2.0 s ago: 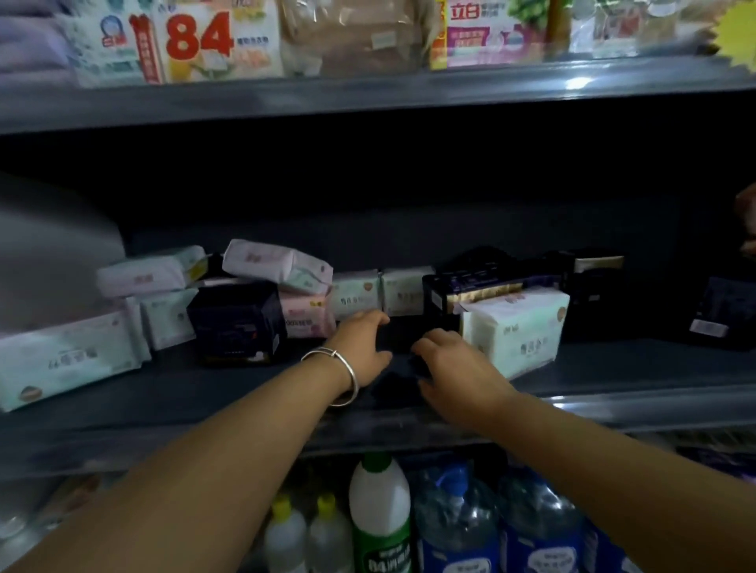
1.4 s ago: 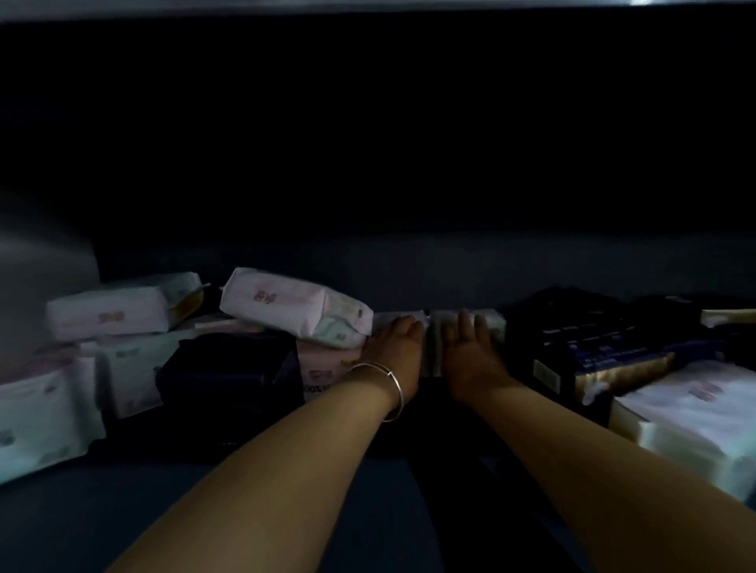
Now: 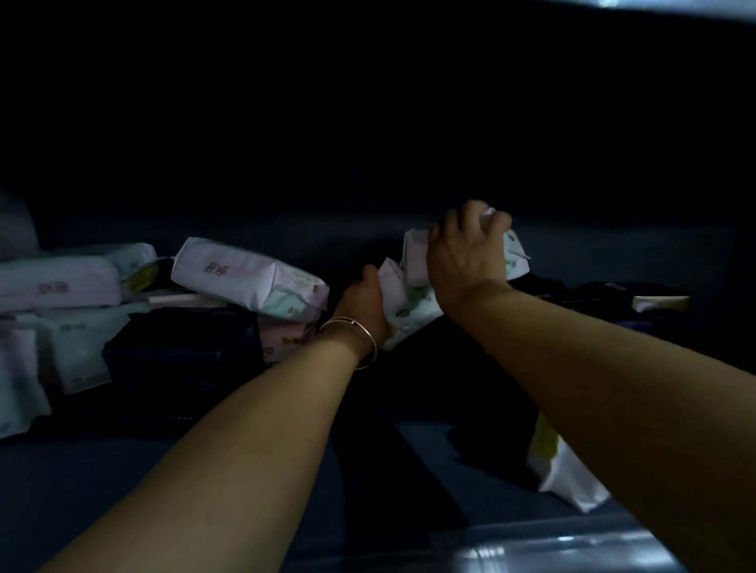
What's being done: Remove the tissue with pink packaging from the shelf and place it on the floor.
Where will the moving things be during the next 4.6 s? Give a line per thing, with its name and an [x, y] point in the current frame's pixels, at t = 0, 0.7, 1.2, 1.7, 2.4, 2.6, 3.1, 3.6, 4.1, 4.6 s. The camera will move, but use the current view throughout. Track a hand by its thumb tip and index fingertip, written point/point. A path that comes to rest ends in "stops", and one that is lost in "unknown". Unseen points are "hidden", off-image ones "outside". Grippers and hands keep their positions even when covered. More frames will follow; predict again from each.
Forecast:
light green tissue pack with pale pink top: [402, 304] outside hidden outside outside outside outside outside outside outside
light green tissue pack with pale pink top: [461, 258] outside outside outside outside outside outside stops
left hand: [392, 324]/[378, 280] outside/[422, 509] unknown
right hand: [444, 254]/[449, 220] outside unknown

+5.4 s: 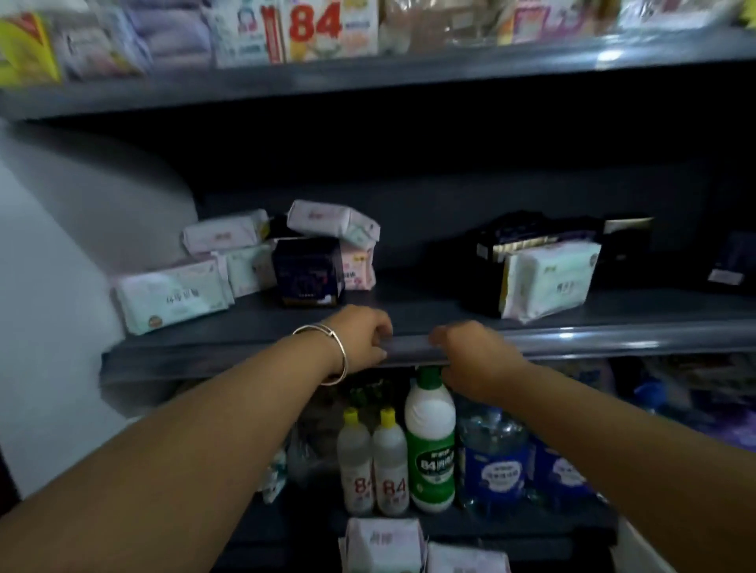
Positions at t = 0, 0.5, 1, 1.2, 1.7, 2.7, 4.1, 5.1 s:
light green tissue pack with pale pink top: [333, 222] [333, 222] [320, 216] [329, 211] [342, 197] [244, 286] [240, 518] outside
long light green tissue pack with bright pink edge: [175, 295] [175, 295] [175, 295] [175, 295] [175, 295] [184, 292] outside outside
left hand: [383, 353]/[388, 334] [318, 269]/[321, 234] [326, 233]/[319, 209] [328, 231]/[321, 214] [323, 240]/[310, 215] [198, 296]/[171, 262] outside/[181, 564] outside
right hand: [443, 365]/[431, 343] [354, 272]/[365, 211] [337, 239]/[354, 200] [351, 226]/[364, 205] [364, 212]/[384, 197] [269, 289]/[295, 270] [268, 510]/[301, 466] outside

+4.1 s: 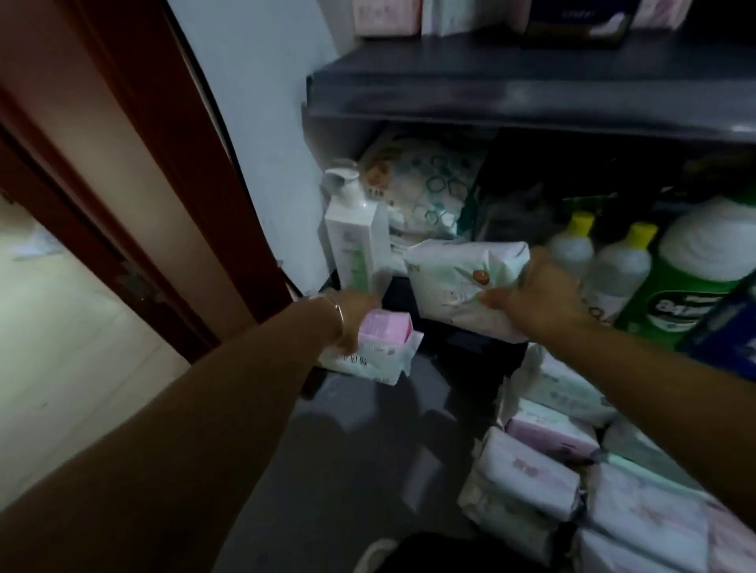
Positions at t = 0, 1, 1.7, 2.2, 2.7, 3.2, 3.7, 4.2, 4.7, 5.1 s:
light green tissue pack with pale pink top: [468, 287] [387, 340] [367, 391] [352, 382] stops
long light green tissue pack with bright pink edge: [372, 345] [344, 345] [371, 353] stops
left hand: [351, 351]/[375, 312] [338, 375]/[343, 359] [344, 363]/[349, 347] [396, 189]/[399, 177] outside outside outside outside outside outside
right hand: [476, 292]/[513, 261] [398, 360]/[411, 334] [374, 401]/[397, 381] [465, 182]/[472, 157] outside outside [634, 6]/outside outside outside outside

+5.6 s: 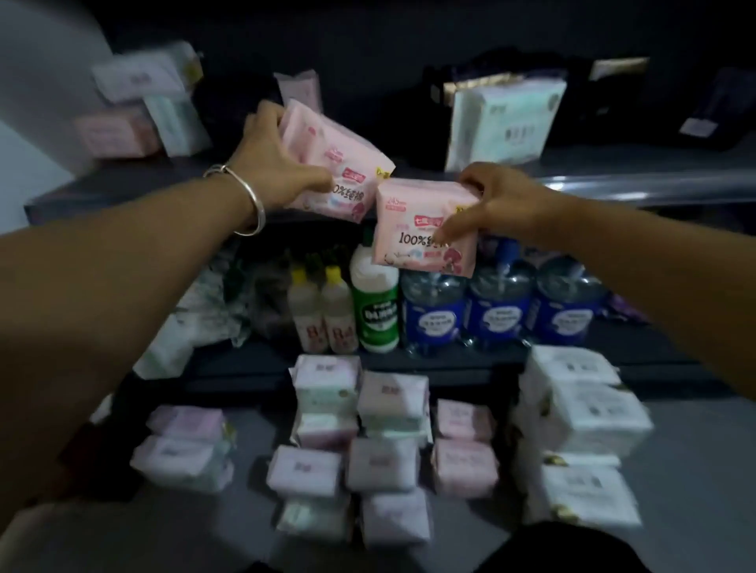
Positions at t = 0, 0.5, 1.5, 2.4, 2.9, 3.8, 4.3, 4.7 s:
pink tissue pack: [425, 226] [509, 385] [464, 410] [470, 407] stops
pink tissue pack: [335, 162] [433, 309] [478, 462] [474, 455] stops
pink tissue pack: [300, 91] [300, 91] [300, 91] [300, 91] [300, 91] [300, 91] [301, 92] [296, 56]
left hand: [332, 182]/[296, 130] [424, 332]/[399, 286] [462, 485]/[457, 429] [477, 410]/[468, 387] [372, 154]/[361, 140] [203, 64]/[217, 61] [182, 96]/[203, 83] [162, 110]/[142, 77]
right hand: [432, 237]/[445, 194] [517, 398]/[516, 350] [494, 422]/[483, 393] [497, 367]/[482, 351] [397, 158]/[400, 131] [306, 112]/[300, 57] [304, 107]/[309, 72] [285, 83]/[305, 47]

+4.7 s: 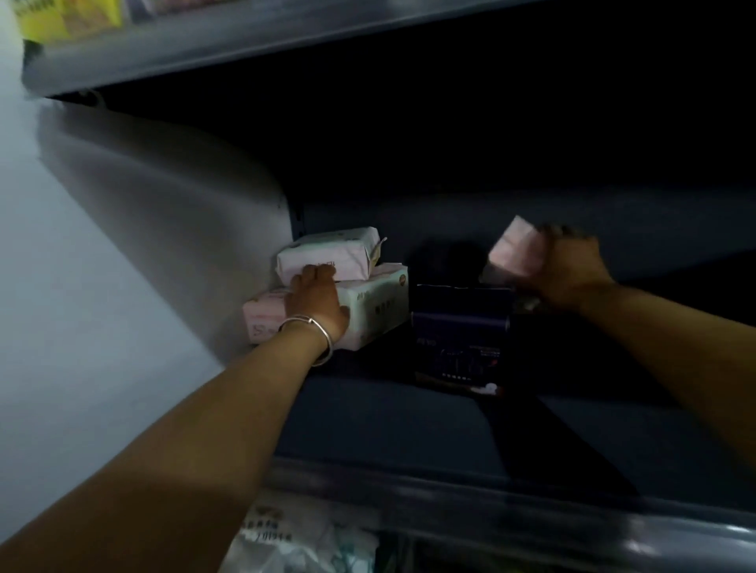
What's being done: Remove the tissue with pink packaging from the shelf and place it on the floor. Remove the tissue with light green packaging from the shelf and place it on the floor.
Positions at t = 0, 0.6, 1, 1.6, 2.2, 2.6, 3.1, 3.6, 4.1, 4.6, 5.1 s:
pink tissue pack: [520, 252] [422, 227] [411, 236] [417, 228] outside hidden outside outside stops
pink tissue pack: [267, 317] [293, 312] [314, 322] [313, 318] [509, 459] outside outside outside hidden outside hidden
left hand: [345, 305]/[330, 267] [321, 318]/[277, 297] [315, 289]/[278, 280] [323, 340]/[275, 287] outside/[481, 415] outside outside unknown
right hand: [507, 283]/[534, 242] [423, 261]/[439, 192] [414, 270]/[430, 203] [432, 254]/[430, 190] outside unknown

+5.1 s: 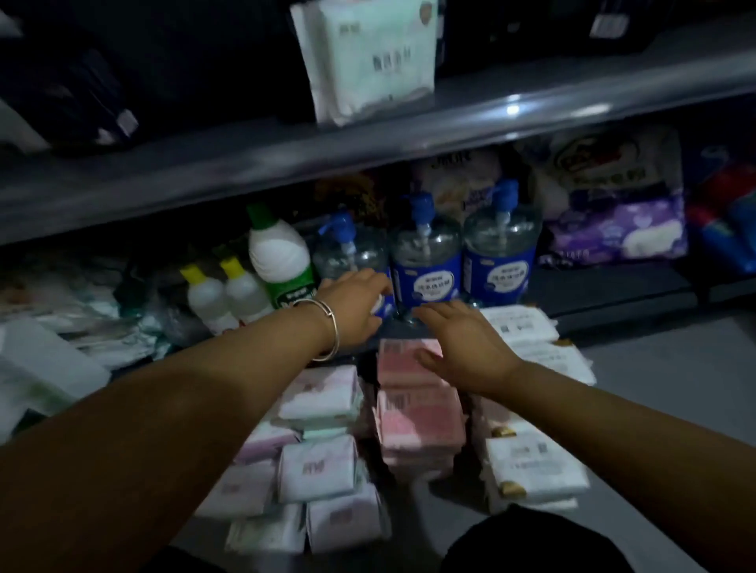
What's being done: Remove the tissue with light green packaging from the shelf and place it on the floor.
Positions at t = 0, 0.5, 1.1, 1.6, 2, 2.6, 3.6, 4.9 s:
dark navy tissue pack: [71, 100] [71, 100] [58, 89] [41, 73] [41, 73] [41, 73] [41, 73] hidden
light green tissue pack with yellow sticker: outside outside outside outside outside outside outside [102, 537]
light green tissue pack with yellow sticker: outside outside outside outside [23, 104] [6, 116] outside [73, 458]
left hand: [383, 313]/[390, 285] [184, 152]/[179, 119] outside outside outside outside outside [55, 542]/[68, 505]
right hand: [409, 344]/[406, 304] [209, 151]/[207, 109] [25, 105]/[39, 21] outside outside outside outside [80, 477]/[66, 441]

